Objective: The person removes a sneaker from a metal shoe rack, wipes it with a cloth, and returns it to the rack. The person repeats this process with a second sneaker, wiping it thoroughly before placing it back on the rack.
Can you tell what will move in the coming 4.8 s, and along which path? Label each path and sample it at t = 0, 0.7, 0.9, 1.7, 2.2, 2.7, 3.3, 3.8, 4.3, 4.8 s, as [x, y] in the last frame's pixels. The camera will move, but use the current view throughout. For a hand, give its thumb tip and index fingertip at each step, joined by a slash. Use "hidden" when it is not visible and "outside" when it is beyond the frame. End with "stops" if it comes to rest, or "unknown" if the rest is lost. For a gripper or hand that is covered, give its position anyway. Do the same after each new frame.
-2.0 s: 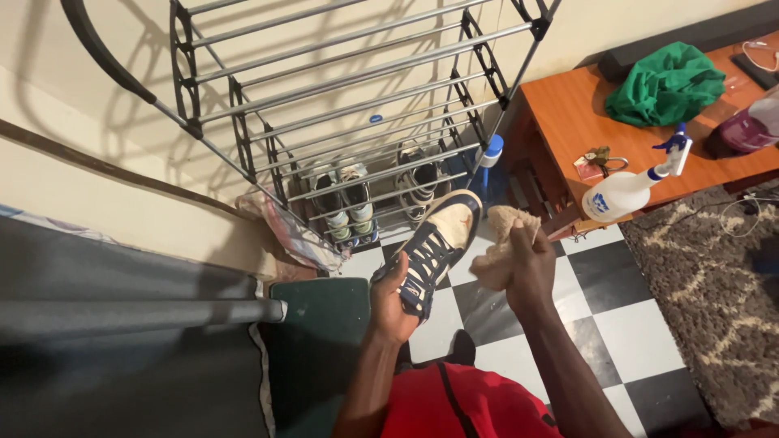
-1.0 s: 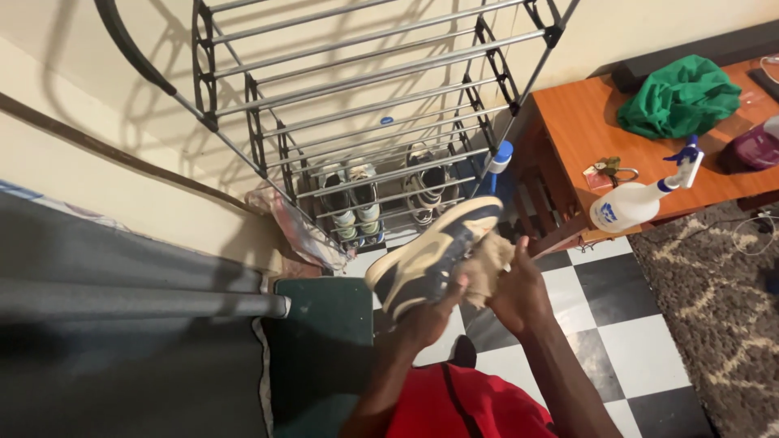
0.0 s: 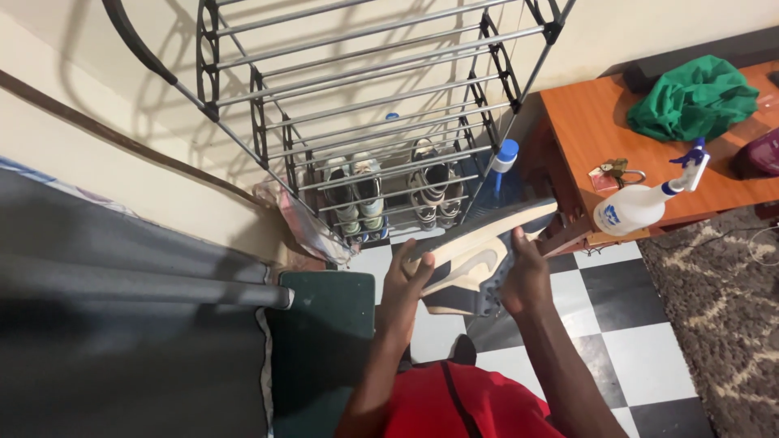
navy and cream sneaker: [475, 255] [456, 261] [438, 257] [431, 238] [422, 246] [430, 244] [428, 240] [430, 233] [439, 250] [450, 270]
beige cloth: hidden [495, 220] [521, 217] [442, 238] [439, 252] [440, 249] [449, 274] [424, 258] [428, 245] [448, 196]
left hand: [430, 257]/[414, 243] [450, 277]/[447, 257] [429, 267]/[429, 257] [430, 245]/[443, 241] [417, 246]/[432, 248] [425, 243]/[444, 247] [414, 237]/[431, 241] [414, 242]/[433, 243] [448, 279]/[441, 253] [442, 295]/[441, 293]
right hand: [516, 228]/[507, 216] [502, 217]/[488, 212] [538, 198]/[520, 190] [444, 254]/[449, 244] [442, 290]/[440, 267] [439, 263]/[445, 250] [449, 268]/[444, 264] [430, 276]/[434, 259] [434, 256]/[435, 243] [444, 218]/[451, 210]

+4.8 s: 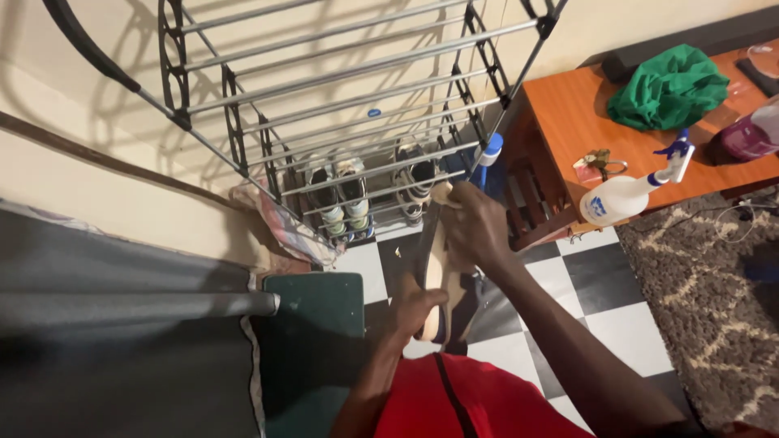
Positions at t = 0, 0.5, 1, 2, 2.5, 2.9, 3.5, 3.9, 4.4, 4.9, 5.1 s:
navy and cream sneaker: [448, 270] [452, 281] [452, 279] [456, 287] [456, 275] [427, 266] [420, 270] [429, 280] [407, 264] [413, 257] [413, 250]
beige cloth: [444, 195] [450, 190] [477, 204] [448, 214] [475, 209] [497, 235] [482, 241] [466, 224] [443, 275] [455, 304] [451, 313]
left hand: [442, 296]/[440, 293] [443, 309]/[439, 276] [446, 303]/[440, 265] [446, 313]/[448, 302] [450, 309]/[446, 292] [398, 275]/[419, 270] [410, 277]/[444, 271] [416, 283]/[454, 286] [390, 277]/[416, 267] [396, 262]/[417, 257] [397, 244]/[411, 250]
right hand: [442, 218]/[449, 210] [451, 183]/[455, 176] [474, 196]/[497, 170] [443, 210]/[449, 205] [477, 173]/[477, 177] [512, 215]/[494, 204] [492, 232]/[483, 220] [467, 198]/[469, 187] [451, 246]/[448, 236] [466, 253]/[438, 266] [446, 271]/[449, 281]

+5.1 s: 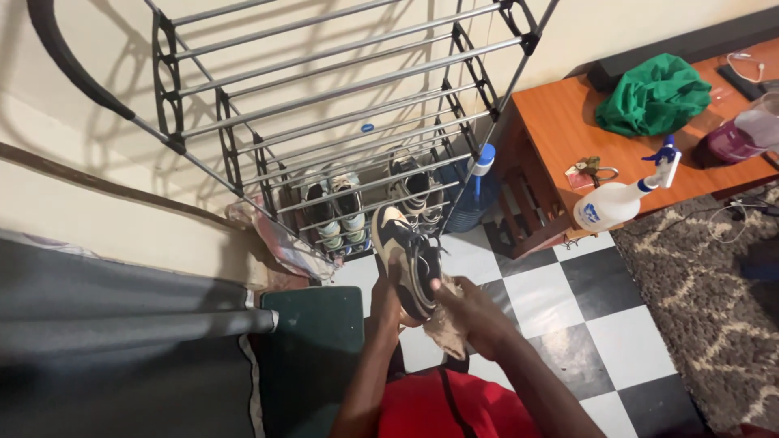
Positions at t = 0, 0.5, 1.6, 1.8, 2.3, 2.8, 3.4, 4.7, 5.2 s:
navy and cream sneaker: [407, 263] [438, 266] [455, 294] [449, 295] [439, 302] [428, 291] [417, 277] [428, 294] [423, 292]
beige cloth: [446, 324] [453, 341] [486, 330] [480, 331] [469, 263] [442, 258] [425, 260] [436, 257] [441, 261]
left hand: [391, 257]/[405, 262] [417, 262]/[426, 268] [475, 318]/[473, 297] [478, 321]/[471, 299] [439, 276]/[440, 276] [414, 271]/[427, 269] [417, 269]/[427, 265] [419, 267]/[437, 268] [413, 267]/[434, 267]
right hand: [440, 282]/[443, 292] [454, 310]/[450, 300] [458, 303]/[475, 303] [461, 312]/[473, 301] [460, 257]/[469, 237] [438, 279]/[440, 250] [439, 277]/[442, 252] [438, 253]/[441, 252] [441, 250]/[444, 256]

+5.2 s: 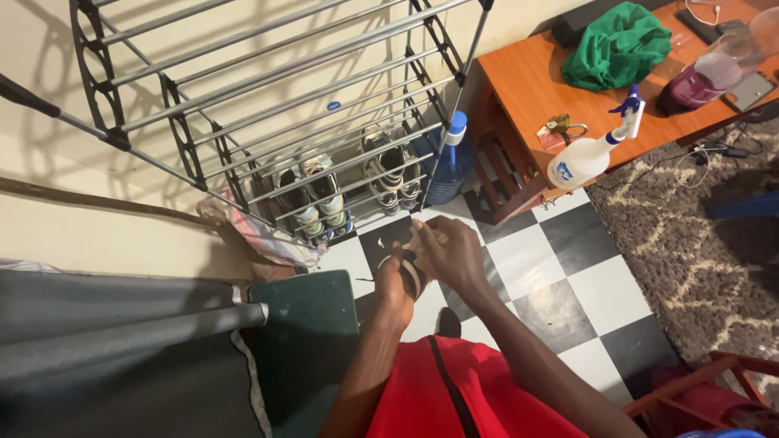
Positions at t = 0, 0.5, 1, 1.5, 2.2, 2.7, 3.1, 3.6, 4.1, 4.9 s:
navy and cream sneaker: [407, 270] [401, 274] [405, 270] [411, 270] [411, 263] [405, 247] [390, 233] [415, 234] [431, 225] [437, 223]
beige cloth: [420, 237] [409, 234] [415, 228] [424, 219] [424, 223] [424, 222] [421, 219] [459, 285] [470, 295] hidden
left hand: [394, 247]/[415, 245] [390, 247]/[409, 243] [391, 247]/[407, 247] [399, 250]/[409, 255] [394, 243]/[408, 241] [419, 242]/[419, 231] [423, 239]/[420, 236] [448, 292]/[445, 275] [469, 287]/[458, 252] [440, 248]/[439, 251]
right hand: [418, 226]/[423, 232] [406, 247]/[412, 231] [416, 235]/[417, 227] [421, 222]/[423, 217] [427, 232]/[427, 221] [430, 231]/[436, 217] [431, 240]/[434, 223] [442, 252]/[444, 256] [462, 258]/[454, 249] [458, 269]/[460, 248]

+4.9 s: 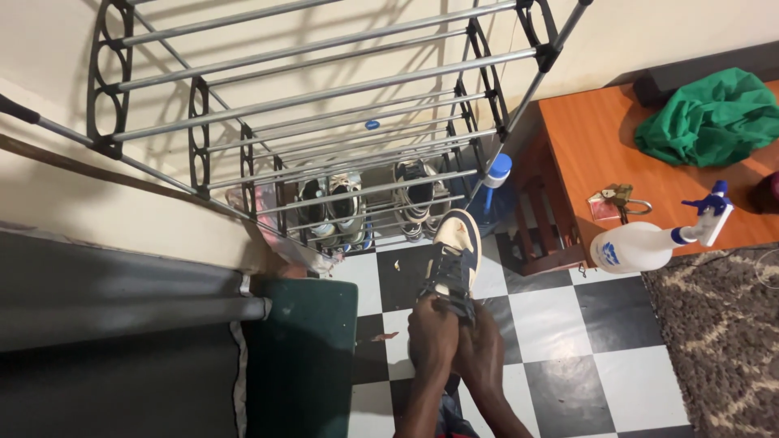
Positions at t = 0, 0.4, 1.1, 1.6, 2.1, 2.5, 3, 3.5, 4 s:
navy and cream sneaker: [453, 265] [449, 268] [456, 252] [448, 233] [432, 192] stops
beige cloth: hidden hidden [470, 303] [460, 279] [434, 240] [427, 244] [446, 260] [484, 269] [554, 242]
navy and cream sneaker: [415, 186] [415, 186] [415, 186] [404, 184] [397, 193] [401, 195] [405, 200] stops
left hand: [446, 298]/[446, 300] [454, 297]/[460, 296] [430, 255]/[441, 267] [409, 207]/[409, 223] [401, 227]/[399, 224] [409, 228]/[394, 219] [426, 240]/[426, 248] [468, 264]/[465, 262] [554, 252]/[549, 237]
right hand: [462, 324]/[471, 301] [462, 314]/[472, 312] [476, 274]/[471, 258] [467, 248]/[465, 238] [435, 214]/[449, 198] [431, 221]/[448, 211] [457, 243]/[459, 231] [499, 269]/[504, 258] [573, 249]/[576, 237]

